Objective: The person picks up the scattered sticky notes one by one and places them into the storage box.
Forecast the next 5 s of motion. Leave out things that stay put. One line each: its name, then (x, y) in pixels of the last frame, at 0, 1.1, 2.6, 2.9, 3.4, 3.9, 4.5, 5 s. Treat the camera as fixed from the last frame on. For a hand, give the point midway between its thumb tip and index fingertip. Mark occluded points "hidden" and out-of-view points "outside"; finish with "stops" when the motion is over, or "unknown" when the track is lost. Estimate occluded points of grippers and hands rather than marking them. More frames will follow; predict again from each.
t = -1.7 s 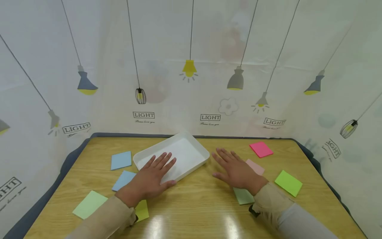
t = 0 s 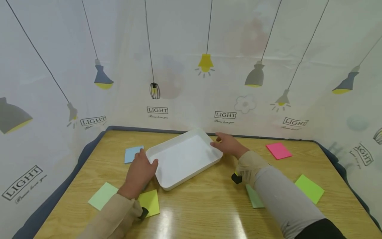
white rectangular storage tray: (184, 158) (185, 158) (196, 159) (199, 161) (205, 163) (208, 164) stops
left hand: (151, 153) (155, 160) (166, 158) (168, 158) (173, 159) (176, 158) (179, 159) (179, 158)
right hand: (212, 137) (211, 143) (226, 153) (228, 156) (234, 159) (237, 163) (242, 166) (242, 166)

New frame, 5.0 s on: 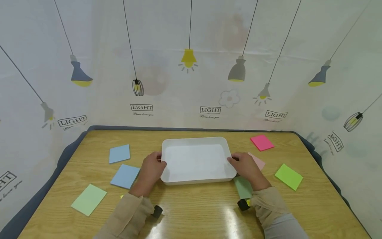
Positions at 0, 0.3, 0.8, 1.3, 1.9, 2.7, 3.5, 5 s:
pale pink sticky note pad: (257, 161) (257, 161) (257, 161) (250, 160) (250, 161) (250, 162) (252, 165) (229, 142)
right hand: (228, 159) (230, 152) (246, 148) (245, 158) (245, 158) (246, 159) (249, 157) (232, 134)

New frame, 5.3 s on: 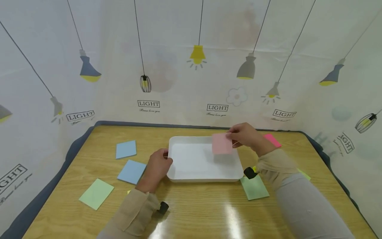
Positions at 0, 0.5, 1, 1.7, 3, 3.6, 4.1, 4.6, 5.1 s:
pale pink sticky note pad: (222, 144) (202, 149) (189, 153) (180, 155) stops
right hand: (225, 136) (206, 140) (194, 144) (186, 147) (188, 147) (205, 141) (235, 138) (261, 147) (280, 161)

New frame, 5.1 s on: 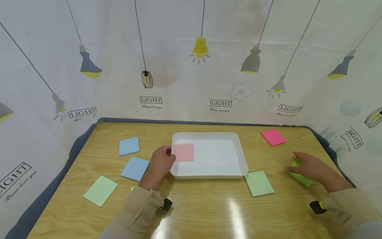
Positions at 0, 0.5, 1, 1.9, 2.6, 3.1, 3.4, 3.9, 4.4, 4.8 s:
neon lime sticky note pad: (300, 175) (300, 172) (300, 172) (301, 175) (279, 158) (246, 147) (227, 146) (206, 145) (191, 146) (184, 148)
right hand: (285, 158) (293, 166) (294, 168) (297, 162) (280, 149) (248, 140) (231, 139) (210, 137) (196, 139) (190, 141)

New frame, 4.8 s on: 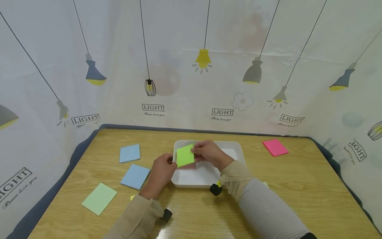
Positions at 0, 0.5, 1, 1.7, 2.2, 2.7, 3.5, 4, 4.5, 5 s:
pale green sticky note pad: (265, 185) (265, 185) (265, 185) (265, 185) (265, 185) (265, 185) (265, 185) (265, 185) (263, 197) (268, 194)
right hand: (191, 149) (192, 153) (193, 154) (195, 153) (215, 146) (241, 154) (252, 181) (253, 191) (255, 192) (258, 191)

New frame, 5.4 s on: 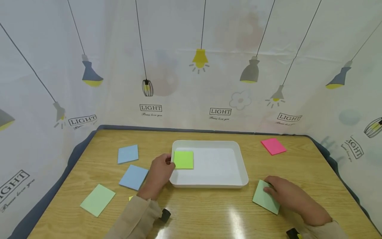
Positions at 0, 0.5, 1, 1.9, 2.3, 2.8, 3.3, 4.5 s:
pale green sticky note pad: (267, 197) (269, 198) (260, 189) (211, 154) (197, 151) (185, 155) (183, 157) (184, 158)
right hand: (260, 184) (264, 184) (259, 176) (216, 146) (203, 146) (193, 149) (190, 152) (196, 151)

